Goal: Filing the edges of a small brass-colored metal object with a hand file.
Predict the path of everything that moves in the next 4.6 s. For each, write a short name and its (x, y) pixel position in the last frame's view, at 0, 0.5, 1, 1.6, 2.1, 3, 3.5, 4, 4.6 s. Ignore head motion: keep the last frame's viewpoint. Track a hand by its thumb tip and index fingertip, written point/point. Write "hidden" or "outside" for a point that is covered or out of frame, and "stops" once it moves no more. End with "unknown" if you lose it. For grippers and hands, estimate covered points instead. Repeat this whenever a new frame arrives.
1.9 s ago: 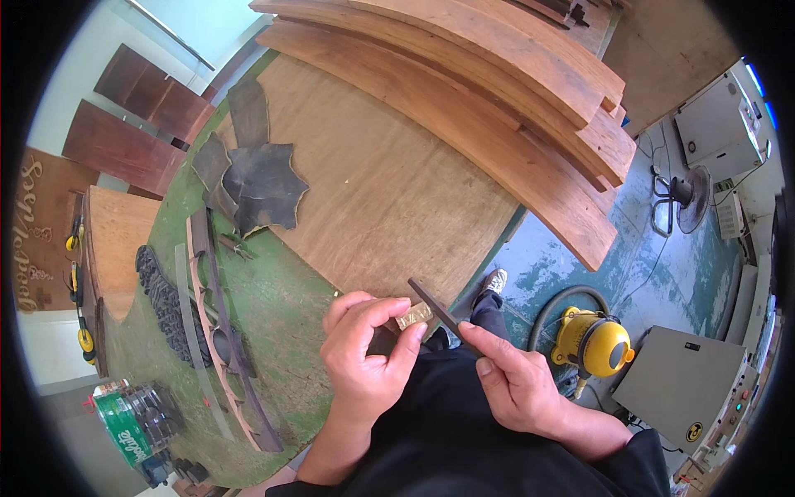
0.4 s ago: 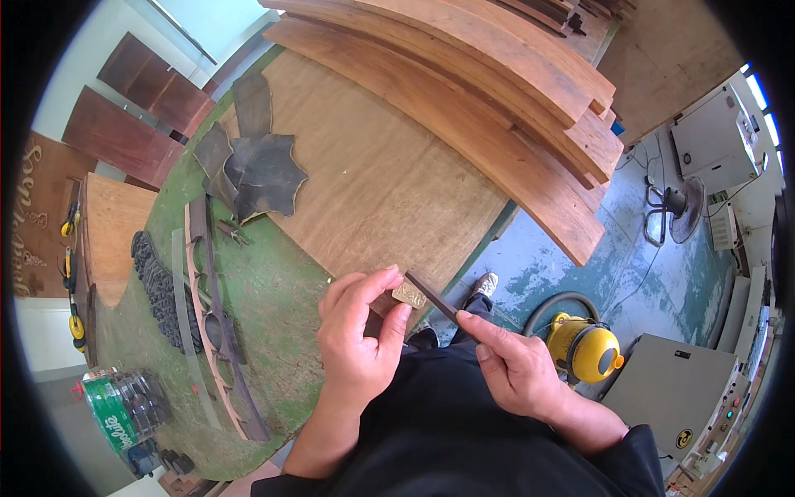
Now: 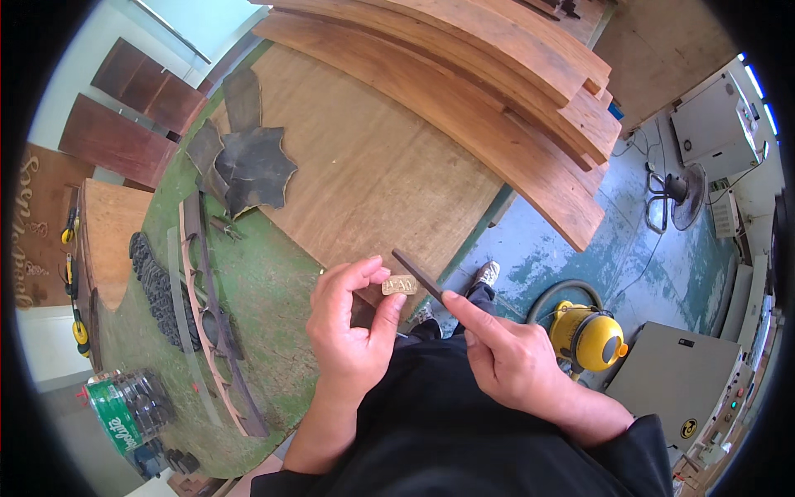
small brass-colored metal piece: (399, 286) (406, 282) (410, 280) (406, 285) (409, 279) (416, 283) (419, 285) (410, 284) (406, 288)
dark metal hand file: (429, 285) (469, 315) (458, 311) (450, 305) (460, 290) (437, 287) (445, 299) (434, 297) (390, 212)
left hand: (399, 297)/(378, 266) (402, 294)/(380, 263) (404, 293)/(400, 276) (401, 295)/(399, 279) (416, 303)/(395, 280) (418, 303)/(404, 291) (419, 303)/(405, 286) (414, 299)/(392, 278) (411, 298)/(381, 279)
right hand: (476, 347)/(455, 298) (503, 355)/(488, 318) (491, 355)/(477, 318) (492, 359)/(473, 317) (493, 336)/(480, 296) (478, 335)/(460, 291) (478, 349)/(461, 302) (477, 351)/(460, 306) (437, 225)/(424, 203)

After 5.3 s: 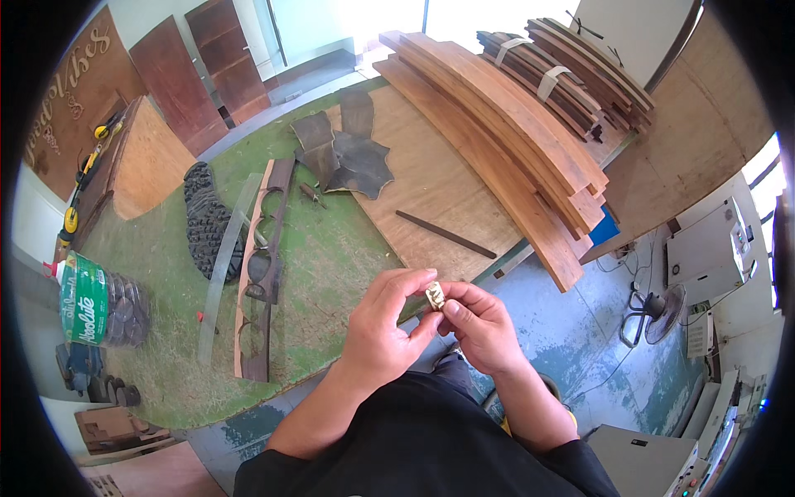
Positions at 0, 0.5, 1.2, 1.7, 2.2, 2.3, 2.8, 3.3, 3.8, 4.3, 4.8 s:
small brass-colored metal piece: (435, 296) (439, 300) (441, 305) (439, 302) (437, 306) (438, 309) (433, 314) (443, 300) (440, 294) (440, 273) (441, 279)
dark metal hand file: (446, 234) (446, 234) (446, 234) (446, 234) (446, 234) (446, 234) (446, 234) (446, 234) (446, 234) (446, 234) (476, 275)
left hand: (436, 311)/(430, 274) (429, 314)/(425, 287) (425, 299)/(429, 290) (419, 303)/(422, 287) (432, 315)/(423, 295) (430, 316)/(422, 298) (425, 321)/(417, 305) (446, 330)/(432, 287) (442, 314)/(433, 279) (434, 290)/(433, 270) (438, 297)/(427, 284)
right hand: (447, 303)/(429, 287) (451, 308)/(432, 292) (446, 317)/(439, 296) (456, 307)/(433, 289) (452, 316)/(433, 296) (452, 320)/(433, 297) (440, 328)/(429, 299) (453, 305)/(433, 287) (450, 299)/(429, 291) (474, 253)/(478, 236) (503, 305)/(511, 292)

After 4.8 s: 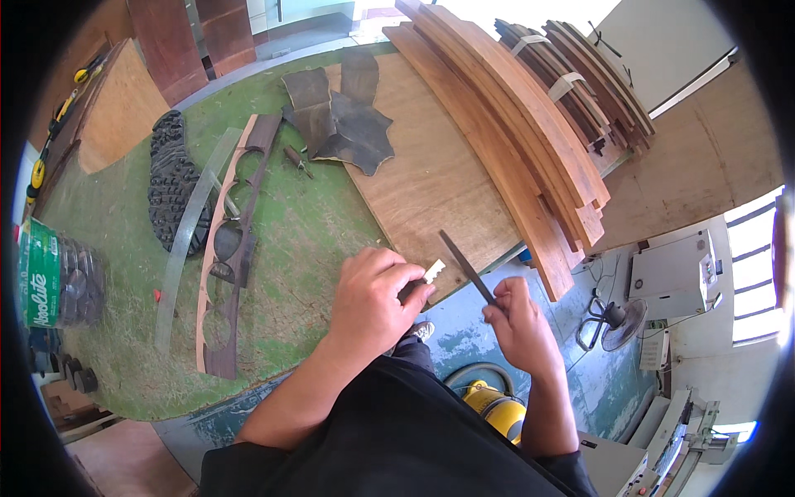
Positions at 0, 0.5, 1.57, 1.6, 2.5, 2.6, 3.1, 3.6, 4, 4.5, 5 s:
small brass-colored metal piece: (434, 271) (440, 293) (428, 294) (427, 295) (430, 291) (431, 287) (415, 263) (430, 280) (425, 291) (423, 289) (432, 272)
dark metal hand file: (470, 271) (495, 294) (445, 278) (444, 279) (449, 275) (483, 261) (456, 228) stops
left hand: (427, 290)/(418, 276) (432, 311)/(424, 297) (419, 305)/(413, 300) (419, 305)/(414, 300) (421, 305)/(413, 300) (422, 302)/(414, 296) (404, 275)/(403, 271) (410, 274)/(412, 279) (419, 276)/(416, 292) (423, 272)/(408, 292) (432, 291)/(425, 268)
right hand: (490, 304)/(499, 291) (493, 320)/(475, 310) (443, 325)/(447, 292) (444, 326)/(447, 293) (459, 315)/(457, 285) (484, 297)/(486, 272) (458, 246)/(464, 223) (431, 294)/(428, 268) (436, 286)/(423, 279) (433, 284)/(413, 274) (435, 259)/(428, 248)

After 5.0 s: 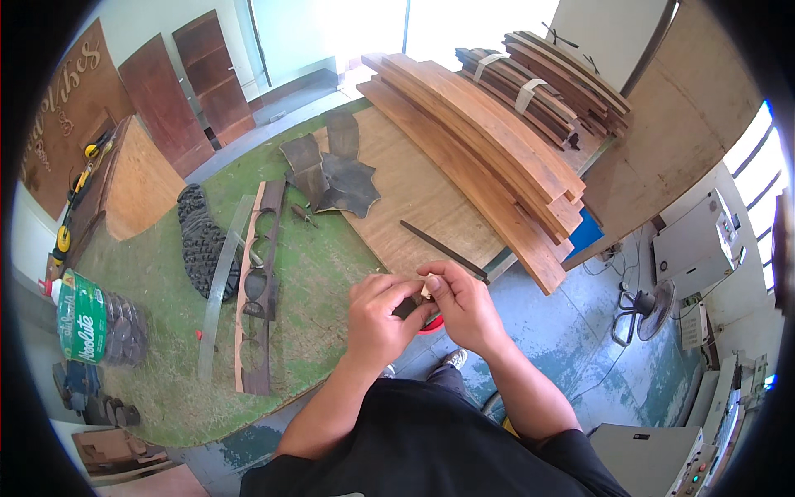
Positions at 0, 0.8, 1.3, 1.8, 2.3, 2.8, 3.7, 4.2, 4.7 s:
small brass-colored metal piece: (427, 290) (427, 291) (438, 300) (438, 302) (435, 304) (433, 306) (431, 305) (430, 297) (435, 309)
dark metal hand file: (445, 250) (458, 284) (488, 289) (460, 309) (434, 305) (437, 300) (450, 281) (445, 235) (447, 235)
left hand: (431, 306)/(420, 287) (429, 310)/(415, 294) (440, 322)/(424, 307) (436, 324)/(422, 308) (430, 324)/(420, 313) (430, 324)/(418, 314) (430, 324)/(418, 314) (426, 313)/(416, 302) (433, 316)/(421, 310)
right hand: (427, 278)/(422, 270) (484, 314)/(483, 295) (489, 324)/(484, 326) (463, 333)/(465, 309) (453, 333)/(447, 307) (457, 330)/(449, 305) (467, 315)/(459, 291) (461, 267)/(458, 246) (438, 322)/(439, 296)

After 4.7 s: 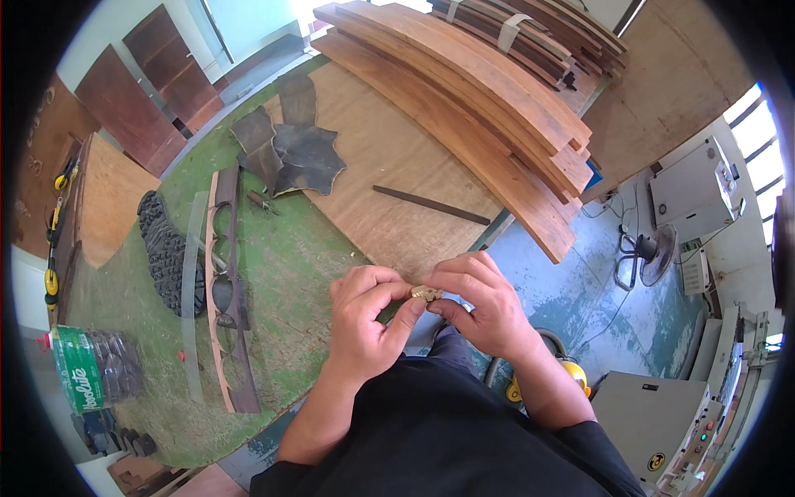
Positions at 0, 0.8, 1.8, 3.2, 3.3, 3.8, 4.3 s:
small brass-colored metal piece: (426, 293) (447, 314) (571, 333) (613, 378) (613, 383) (607, 397) (602, 412)
left hand: (425, 302)/(411, 295) (437, 323)/(429, 306) (563, 335)/(565, 324) (616, 366)/(617, 373) (615, 373)/(615, 380) (607, 387)/(607, 392) (605, 402)/(603, 402)
right hand: (432, 307)/(429, 278) (444, 330)/(452, 301) (563, 345)/(582, 327) (619, 376)/(619, 385) (617, 380)/(615, 389) (612, 400)/(606, 405) (611, 413)/(605, 413)

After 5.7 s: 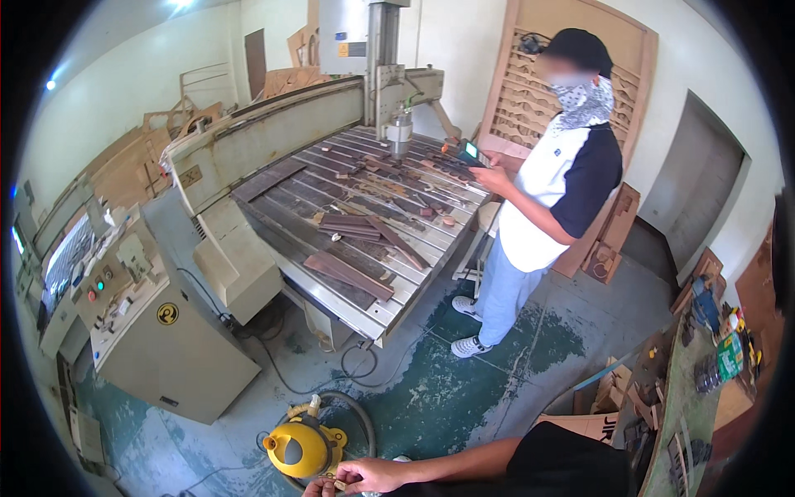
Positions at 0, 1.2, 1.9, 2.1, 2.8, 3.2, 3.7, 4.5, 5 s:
small brass-colored metal piece: (339, 485) outside outside outside (141, 476) (134, 473) hidden hidden hidden
left hand: (327, 489)/(333, 489) outside outside outside (138, 483)/(144, 488) (131, 478)/(138, 485) (116, 447)/(123, 456) (116, 424)/(120, 425) (109, 423)/(112, 423)
right hand: (343, 494)/(340, 485) outside outside outside (135, 479)/(138, 474) (128, 475)/(131, 471) (258, 403)/(313, 399) (159, 441)/(160, 441) (114, 426)/(117, 428)

